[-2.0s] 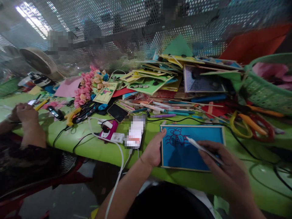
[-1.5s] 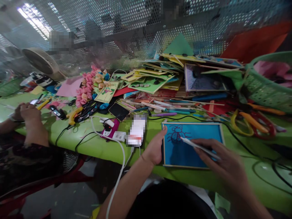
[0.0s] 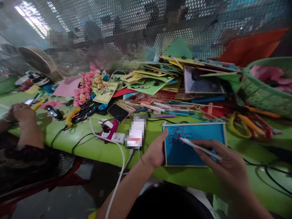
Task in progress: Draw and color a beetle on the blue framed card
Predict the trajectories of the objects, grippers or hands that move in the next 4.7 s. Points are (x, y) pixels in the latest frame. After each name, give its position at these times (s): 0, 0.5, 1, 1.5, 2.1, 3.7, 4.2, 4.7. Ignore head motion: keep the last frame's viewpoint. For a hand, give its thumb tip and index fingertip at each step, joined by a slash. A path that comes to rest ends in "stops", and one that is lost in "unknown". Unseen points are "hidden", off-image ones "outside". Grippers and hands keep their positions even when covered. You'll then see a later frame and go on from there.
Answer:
blue framed card: (195, 145) (195, 144) (194, 144) (195, 145) (195, 145) (196, 158) (200, 160) (200, 160)
white marker with red tip: (200, 148) (200, 147) (199, 148) (199, 147) (199, 147) (220, 151) (223, 152) (226, 152)
left hand: (171, 128)/(183, 133) (170, 129)/(181, 130) (169, 130)/(180, 130) (170, 130)/(180, 129) (170, 129)/(180, 130) (178, 137)/(177, 135) (162, 118)/(165, 116) (168, 121)/(164, 119)
right hand: (196, 148)/(192, 145) (195, 147)/(192, 144) (194, 147)/(191, 145) (194, 146)/(190, 144) (195, 146)/(190, 143) (220, 152)/(217, 147) unknown

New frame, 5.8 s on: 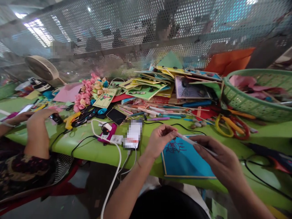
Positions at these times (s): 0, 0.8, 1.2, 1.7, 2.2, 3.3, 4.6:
blue framed card: (188, 158) (188, 158) (188, 158) (188, 158) (188, 158) (188, 158) (182, 140)
white marker with red tip: (195, 145) (187, 130) hidden hidden hidden hidden hidden
purple marker: (159, 119) (159, 119) (159, 119) (172, 125) (188, 145) (195, 133) (208, 128)
left hand: (181, 131)/(174, 131) (170, 129)/(167, 127) (166, 133)/(165, 136) (160, 130)/(159, 119) (186, 146)/(179, 147) (162, 131)/(163, 128) (160, 128)/(165, 131)
right hand: (194, 144)/(189, 141) (189, 130)/(187, 129) (173, 118)/(172, 119) (174, 125)/(175, 126) (192, 147)/(188, 150) (196, 135)/(192, 133) (208, 140)/(202, 135)

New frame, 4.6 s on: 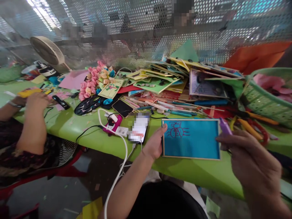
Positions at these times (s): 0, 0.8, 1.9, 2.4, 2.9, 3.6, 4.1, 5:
purple marker: (226, 129) (201, 147) (199, 145) (197, 145) (199, 145) (198, 146) stops
right hand: (225, 142)/(218, 136) (194, 144)/(190, 143) (190, 141)/(187, 141) (189, 142)/(186, 141) (191, 142)/(188, 141) (190, 142)/(186, 143) stops

